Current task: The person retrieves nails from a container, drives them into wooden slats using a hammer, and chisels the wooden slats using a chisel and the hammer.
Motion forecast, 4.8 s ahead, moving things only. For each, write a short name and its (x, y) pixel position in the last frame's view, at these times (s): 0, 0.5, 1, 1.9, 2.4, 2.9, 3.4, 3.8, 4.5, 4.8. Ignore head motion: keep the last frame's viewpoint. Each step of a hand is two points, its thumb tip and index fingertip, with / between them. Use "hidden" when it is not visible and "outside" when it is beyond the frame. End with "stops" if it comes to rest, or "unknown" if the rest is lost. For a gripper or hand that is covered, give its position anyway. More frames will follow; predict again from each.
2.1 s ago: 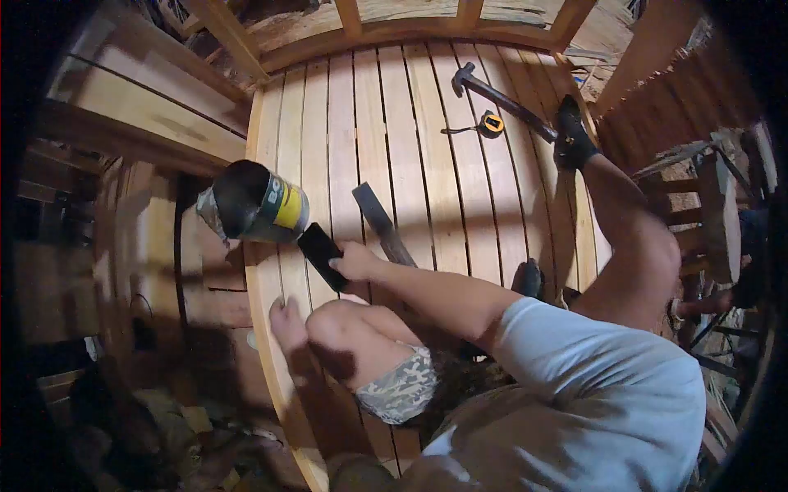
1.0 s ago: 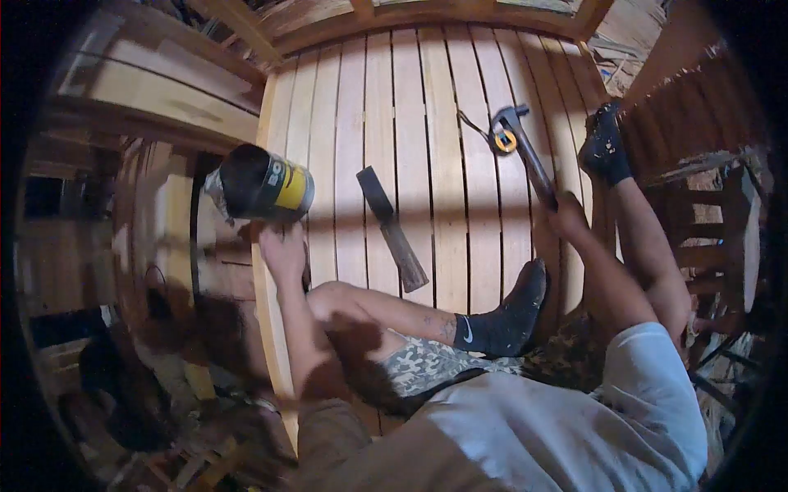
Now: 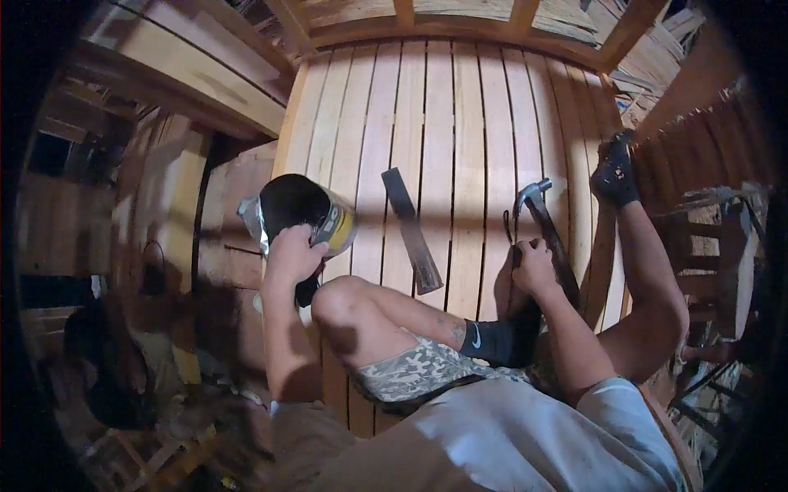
claw hammer: (550, 240) (550, 240) (550, 240) (549, 254) (553, 273) stops
yellow and black tape measure: (518, 255) (470, 223) hidden hidden hidden hidden hidden hidden hidden hidden
open yellow-labelled tin can: (302, 218) (296, 233) stops
handful of nails: hidden hidden hidden hidden (293, 213) hidden hidden hidden (284, 228) (299, 238)
left hand: (323, 243)/(307, 241) (324, 220)/(315, 217) (329, 238)/(318, 232) (292, 218)/(287, 208) (290, 216)/(294, 218) (310, 233)/(309, 225) (319, 246)/(321, 242) (307, 228)/(299, 218) (269, 222)/(266, 218) (289, 242)/(287, 232)
right hand: (519, 269)/(522, 243) (458, 233)/(464, 219) (298, 242)/(296, 227) (556, 263)/(561, 258) (574, 217)/(577, 203) (632, 216)/(642, 219) (633, 216)/(641, 221) (633, 225)/(644, 222) (528, 194)/(512, 189) (354, 221)/(316, 238)

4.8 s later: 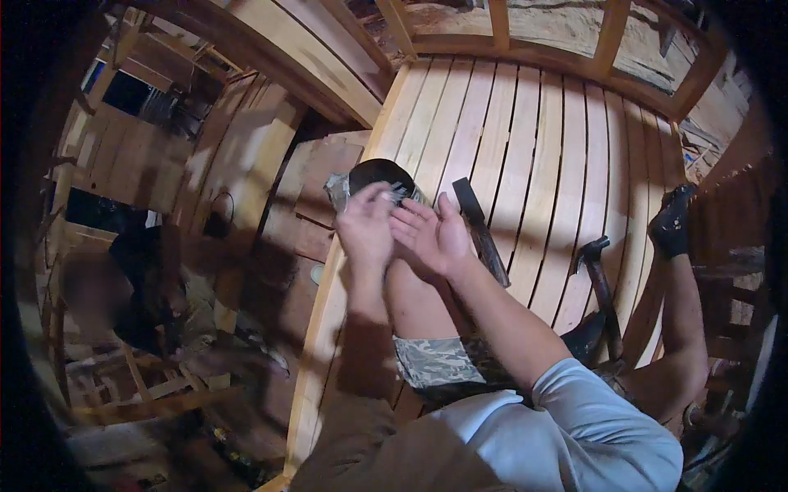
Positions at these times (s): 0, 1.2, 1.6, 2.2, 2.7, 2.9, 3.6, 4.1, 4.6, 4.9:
handful of nails: (395, 193) (434, 218) (459, 227) (495, 215) (509, 227) (515, 235) (542, 277) (533, 267) (524, 232) (534, 227)
left hand: (385, 195)/(385, 186) (395, 207)/(423, 192) (419, 219)/(425, 209) (454, 183)/(471, 208) (506, 195)/(512, 217) (520, 202)/(519, 218) (412, 215)/(396, 213) (371, 203)/(364, 195) (501, 204)/(532, 193) (521, 200)/(536, 188)
right hand: (442, 194)/(405, 202) (453, 191)/(435, 200) (484, 186)/(465, 196) (511, 194)/(500, 193) (508, 207)/(502, 207) (513, 209)/(507, 209) (558, 253)/(547, 255) (552, 244)/(532, 240) (548, 222)/(526, 199) (595, 227)/(597, 213)

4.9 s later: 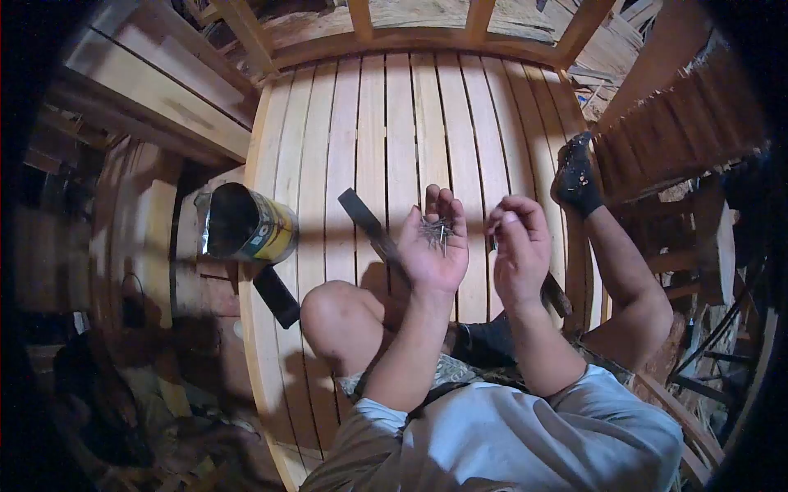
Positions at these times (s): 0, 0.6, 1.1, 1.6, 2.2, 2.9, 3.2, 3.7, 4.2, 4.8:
claw hammer: (550, 288) (550, 288) (550, 288) (550, 288) (550, 288) (550, 288) (517, 251) (444, 188) (409, 181) (369, 125)
handful of nails: (436, 232) (433, 244) (399, 244) (388, 237) hidden hidden hidden hidden hidden hidden
small steel nail: hidden hidden (452, 257) (465, 257) (467, 249) (442, 256) (385, 217) (326, 179) (282, 137) (283, 137)
left hand: (413, 207)/(427, 190) (406, 214)/(421, 234) (364, 216)/(378, 244) (357, 211)/(355, 226) (372, 221)/(371, 249) (441, 261)/(438, 253) (362, 195)/(364, 192) (321, 183)/(322, 183) (278, 136)/(278, 136) (279, 138)/(280, 136)
right hand: (506, 216)/(505, 199) (458, 258)/(460, 255) (472, 256)/(471, 267) (480, 253)/(479, 268) (480, 246)/(480, 262) (458, 250)/(462, 249) (512, 252)/(527, 245) (434, 174)/(438, 189) (414, 197)/(418, 196) (384, 164)/(387, 163)

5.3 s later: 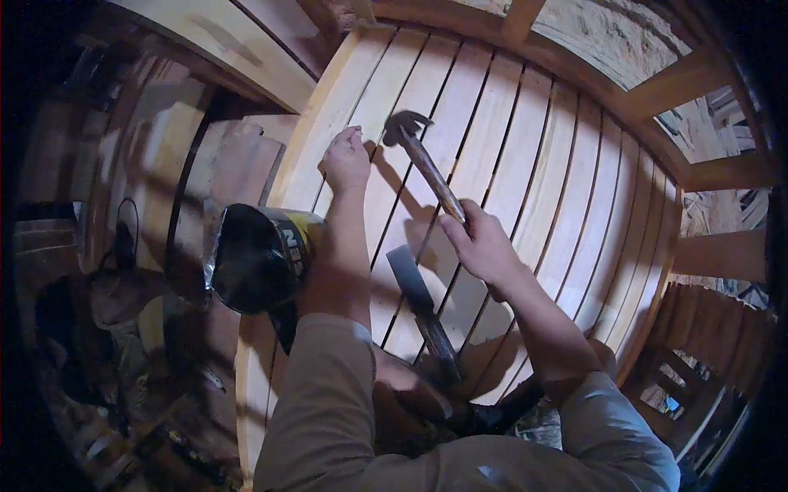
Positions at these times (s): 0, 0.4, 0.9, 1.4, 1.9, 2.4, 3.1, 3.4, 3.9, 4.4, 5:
claw hammer: (441, 192) (390, 154) (396, 157) (488, 247) (516, 265) (517, 263) (543, 261) (579, 241) (516, 231) (445, 178) (443, 181)
small steel nail: hidden hidden hidden hidden hidden hidden (500, 247) (389, 135) (396, 138) (385, 128) (384, 127)
left hand: (355, 131)/(356, 128) (354, 132)/(353, 130) (355, 131)/(355, 133) (343, 142)/(345, 147) (430, 202)/(439, 225) (431, 206)/(439, 230) (493, 236)/(494, 232) (385, 136)/(385, 133) (393, 136)/(392, 134) (395, 140)/(388, 143) (395, 138)/(389, 148)
right hand: (446, 218)/(455, 218) (405, 179)/(419, 180) (409, 180)/(423, 178) (469, 288)/(476, 286) (475, 279)/(483, 263) (479, 272)/(480, 271) (513, 249)/(511, 255) (557, 260)/(559, 244) (511, 277)/(514, 270) (448, 199)/(463, 209) (446, 197)/(460, 205)

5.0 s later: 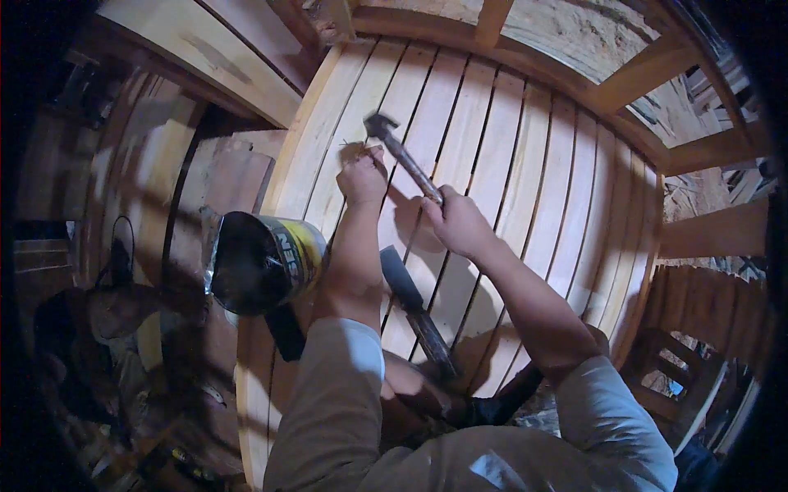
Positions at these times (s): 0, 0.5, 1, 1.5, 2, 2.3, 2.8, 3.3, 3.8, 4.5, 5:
claw hammer: (422, 183) (509, 255) (485, 253) (520, 258) (549, 261) (530, 290) (488, 205) (464, 205) (490, 211) (511, 272) (530, 276)
small steel nail: hidden hidden hidden (490, 244) (413, 160) (417, 157) (415, 157) (404, 150) (416, 162) stops
left hand: (378, 150)/(372, 159) (381, 213)/(397, 234) (421, 215)/(437, 244) (479, 242)/(483, 237) (414, 162)/(412, 160) (415, 157)/(415, 153) (411, 159)/(413, 156) (411, 158)/(409, 159) (416, 164)/(412, 161) (486, 279)/(488, 271) (492, 289)/(489, 289)
right hand: (426, 199)/(440, 206) (467, 278)/(476, 270) (455, 264)/(456, 262) (504, 245)/(497, 255) (532, 267)/(535, 258) (519, 328)/(525, 322) (488, 233)/(492, 239) (469, 226)/(478, 232) (491, 248)/(494, 251) (486, 284)/(486, 269) (506, 284)/(506, 279)

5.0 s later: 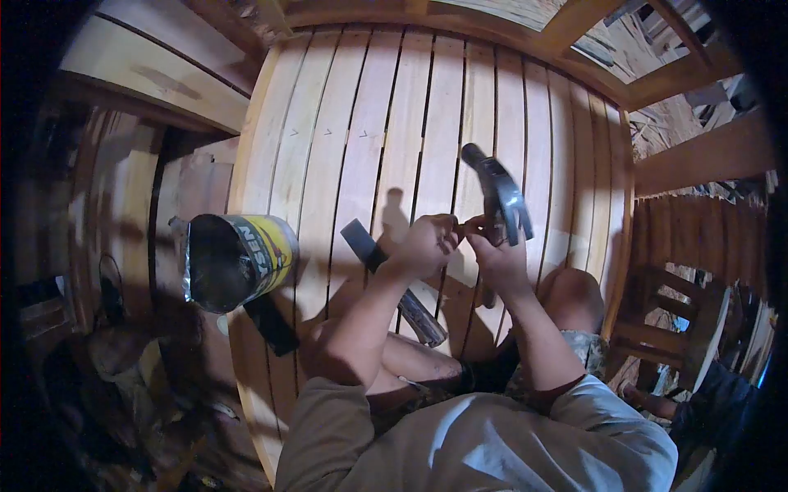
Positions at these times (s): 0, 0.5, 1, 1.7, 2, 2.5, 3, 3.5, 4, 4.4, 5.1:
claw hammer: (494, 221) (495, 223) (526, 229) (488, 195) (455, 175) (471, 168) (528, 252) (558, 326) (558, 343) (550, 331) (581, 251)
small steel nail: (461, 230) (466, 218) (403, 133) (405, 134) (390, 129) (391, 126) (406, 138) stops
small steel nail: hidden hidden hidden hidden hidden hidden hidden hidden (527, 356) (522, 343) (437, 140)
left hand: (459, 243)/(456, 244) (465, 222)/(464, 209) (397, 132)/(395, 130) (401, 135)/(400, 132) (390, 137)/(388, 141) (393, 140)/(392, 140) (482, 256)/(466, 257) (523, 331)/(515, 329) (515, 362)/(505, 359) (529, 346)/(522, 340) (435, 141)/(433, 137)
right hand: (470, 234)/(470, 229) (476, 217)/(477, 225) (516, 248)/(514, 239) (493, 221)/(495, 226) (459, 195)/(467, 195) (472, 192)/(477, 198) (500, 275)/(502, 258) (536, 347)/(533, 338) (537, 354)/(535, 353) (529, 341)/(528, 346) (566, 286)/(564, 279)

